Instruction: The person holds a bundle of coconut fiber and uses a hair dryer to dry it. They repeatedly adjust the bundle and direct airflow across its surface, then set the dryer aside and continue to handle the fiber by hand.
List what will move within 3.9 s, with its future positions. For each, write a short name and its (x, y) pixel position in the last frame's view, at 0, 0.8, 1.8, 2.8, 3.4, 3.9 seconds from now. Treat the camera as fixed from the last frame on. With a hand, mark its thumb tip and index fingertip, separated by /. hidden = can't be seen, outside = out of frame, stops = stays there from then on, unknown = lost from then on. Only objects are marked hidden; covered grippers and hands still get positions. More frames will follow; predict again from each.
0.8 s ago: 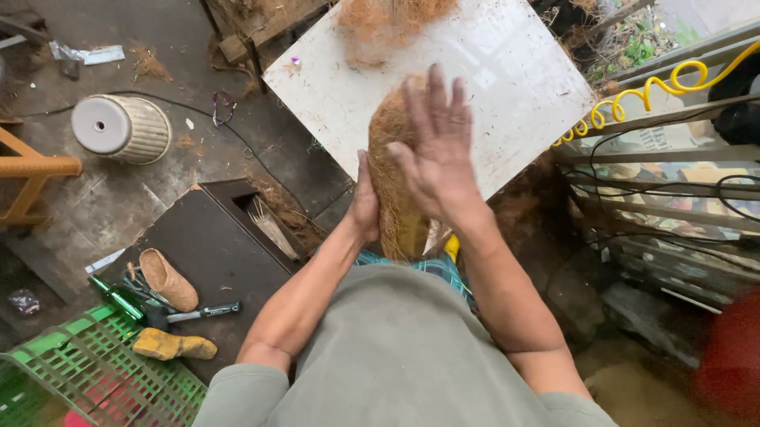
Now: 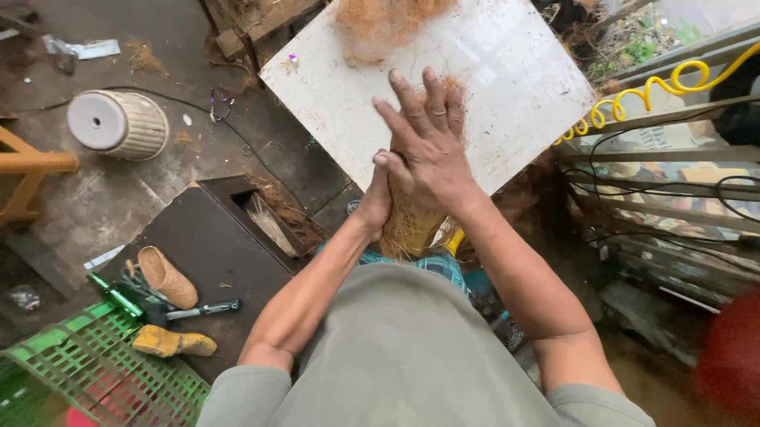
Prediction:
shoe last wrapped in coconut fiber: (414, 190) (434, 162) (466, 166) (516, 138) (536, 128) (551, 124)
left hand: (380, 152)/(429, 144) (391, 145)/(456, 153) (425, 133)/(478, 140) (488, 139)/(504, 155) (463, 133)/(502, 144) (526, 96)/(517, 81)
right hand: (379, 155)/(377, 100) (471, 120)/(480, 64) (497, 140)/(517, 96) (557, 119)/(559, 80) (569, 118)/(562, 80) (563, 126)/(565, 75)

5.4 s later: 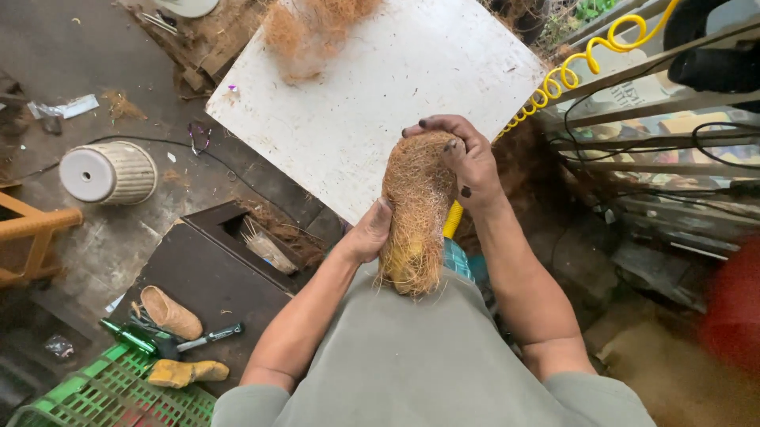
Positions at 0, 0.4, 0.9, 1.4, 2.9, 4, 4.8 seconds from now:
shoe last wrapped in coconut fiber: (418, 209) (435, 201) (437, 227) (439, 230) (419, 204) (317, 92) (315, 91)
left hand: (383, 190)/(426, 193) (401, 154)/(408, 106) (419, 165)/(438, 161) (417, 174)/(425, 187) (424, 189)/(423, 180) (269, 94)/(289, 69) (267, 94)/(283, 74)
right hand: (437, 150)/(420, 129) (450, 130)/(441, 110) (487, 152)/(453, 139) (457, 177)/(456, 151) (452, 195)/(452, 158) (423, 158)/(418, 132) (407, 167)/(406, 153)

